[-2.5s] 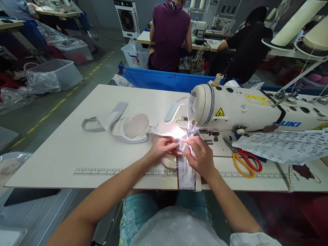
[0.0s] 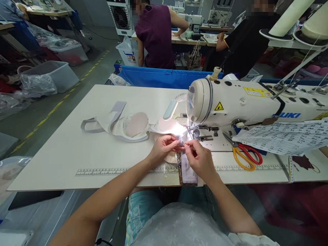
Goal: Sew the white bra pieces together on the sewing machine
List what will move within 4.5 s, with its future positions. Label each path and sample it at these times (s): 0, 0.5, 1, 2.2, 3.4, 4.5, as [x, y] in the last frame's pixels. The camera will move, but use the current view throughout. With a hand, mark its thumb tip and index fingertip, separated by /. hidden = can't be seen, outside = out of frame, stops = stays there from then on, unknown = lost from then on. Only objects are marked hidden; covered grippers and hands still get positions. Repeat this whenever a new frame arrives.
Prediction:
right hand: [187, 147]/[185, 148] [185, 147]/[183, 148] [185, 147]/[183, 149] [185, 147]/[183, 149] [182, 146]/[182, 149] [180, 144]/[180, 146]

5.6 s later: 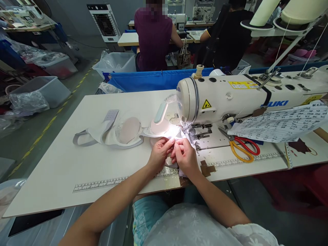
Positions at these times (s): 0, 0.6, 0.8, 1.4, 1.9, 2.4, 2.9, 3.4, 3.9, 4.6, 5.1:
right hand: [175, 144]/[175, 147] [175, 145]/[175, 147] [175, 145]/[176, 147] [175, 144]/[175, 146] [175, 144]/[175, 145] [177, 144]/[175, 144] [178, 143]/[176, 144] [174, 144]/[175, 147] [176, 141]/[176, 146] [188, 136]/[184, 137] [179, 137]/[181, 141]

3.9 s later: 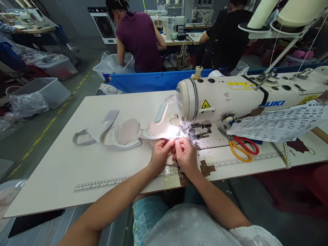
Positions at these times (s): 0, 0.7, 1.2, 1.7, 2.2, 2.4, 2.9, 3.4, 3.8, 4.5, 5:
white bra: [145, 134] [145, 134] [145, 135] [146, 135] [147, 135] [148, 135] [149, 135] [150, 135] [150, 135] [149, 135] [154, 133]
left hand: [175, 139]/[175, 145] [174, 139]/[176, 139] [177, 142]/[177, 145] [178, 142]/[178, 146] stops
right hand: [176, 141]/[176, 146] [188, 135]/[184, 137] [179, 137]/[180, 140] [181, 138]/[182, 141] [184, 137]/[183, 140] [194, 133]/[193, 137] [200, 144]/[198, 145] [215, 143]/[212, 143] [247, 135]/[245, 139] [267, 131]/[265, 135] [248, 132]/[248, 136]

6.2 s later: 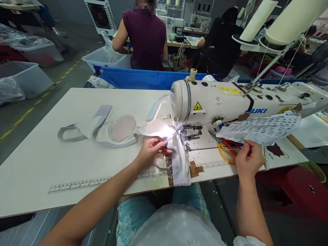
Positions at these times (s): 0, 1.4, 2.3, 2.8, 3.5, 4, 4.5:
right hand: [246, 144]/[244, 140] [175, 142]/[176, 145] [175, 144]/[171, 144] stops

